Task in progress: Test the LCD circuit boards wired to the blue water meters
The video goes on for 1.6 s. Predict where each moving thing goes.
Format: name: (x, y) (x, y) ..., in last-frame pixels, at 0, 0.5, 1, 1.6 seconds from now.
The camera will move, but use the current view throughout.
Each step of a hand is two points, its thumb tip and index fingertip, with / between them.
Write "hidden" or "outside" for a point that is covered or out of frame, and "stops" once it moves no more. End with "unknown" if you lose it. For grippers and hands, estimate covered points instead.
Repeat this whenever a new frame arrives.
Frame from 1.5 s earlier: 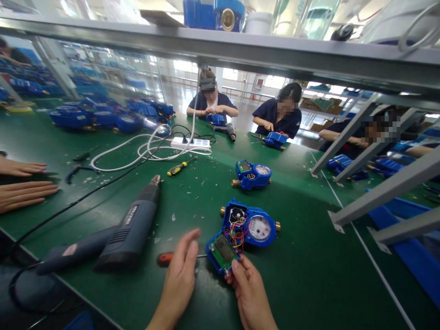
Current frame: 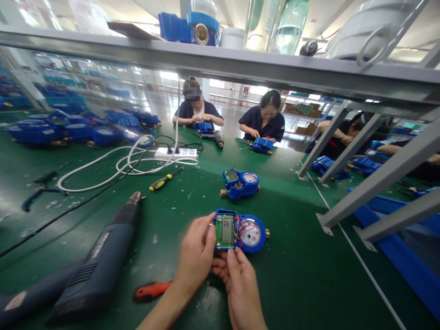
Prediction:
blue water meter with wired LCD board: (238, 233) (242, 227) (237, 224) (240, 222)
left hand: (213, 227)/(217, 215) (220, 215)/(223, 213) (221, 204)/(221, 207) unknown
right hand: (228, 247)/(221, 244) (232, 240)/(226, 248) (246, 230)/(250, 211) (253, 227)/(256, 209)

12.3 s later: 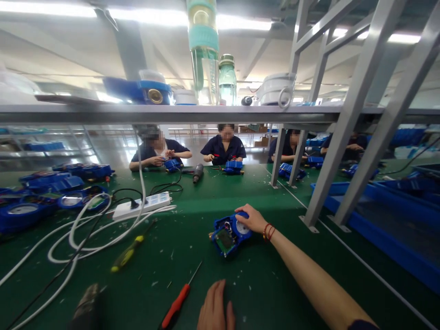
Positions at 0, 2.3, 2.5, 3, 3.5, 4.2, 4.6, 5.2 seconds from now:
blue water meter with wired LCD board: (231, 234) outside outside outside outside outside (244, 310) (256, 273)
left hand: (226, 301)/(225, 282) outside outside outside outside outside (214, 265)/(217, 265) (231, 221)/(230, 222)
right hand: (237, 215)/(237, 212) outside outside outside outside outside/(274, 300) (267, 316)/(264, 289) (247, 243)/(247, 222)

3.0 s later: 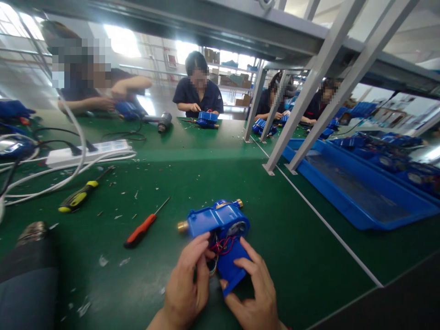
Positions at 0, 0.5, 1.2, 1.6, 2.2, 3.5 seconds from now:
blue water meter with wired LCD board: (219, 234) (206, 231) (204, 232) (198, 220) (214, 199) (221, 203)
left hand: (202, 259)/(208, 242) (207, 279)/(208, 255) (173, 254)/(175, 237) (171, 193)/(175, 193) (193, 160)/(193, 162) (227, 220)/(202, 194)
right hand: (232, 280)/(235, 263) (216, 260)/(216, 230) (223, 236)/(223, 211) (216, 221)/(217, 206) (207, 176)/(210, 161) (238, 207)/(237, 186)

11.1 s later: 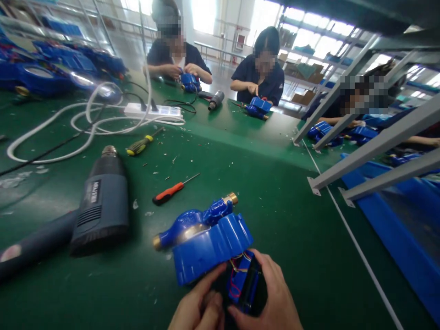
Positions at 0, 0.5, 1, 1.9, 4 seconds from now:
right hand: (239, 299)/(251, 254) (238, 296)/(251, 255) (243, 293)/(253, 254) (246, 291)/(256, 252) outside/(251, 277)

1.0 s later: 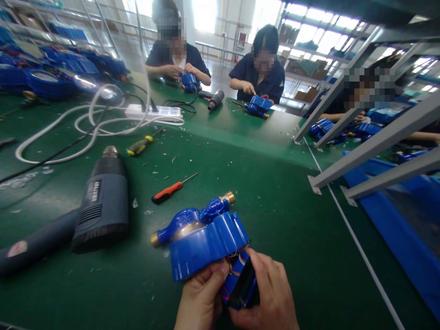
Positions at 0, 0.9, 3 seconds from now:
left hand: (231, 263)/(231, 260) (240, 270)/(236, 263) (222, 299)/(224, 293)
right hand: (239, 291)/(248, 253) (241, 289)/(251, 250) outside/(246, 275)

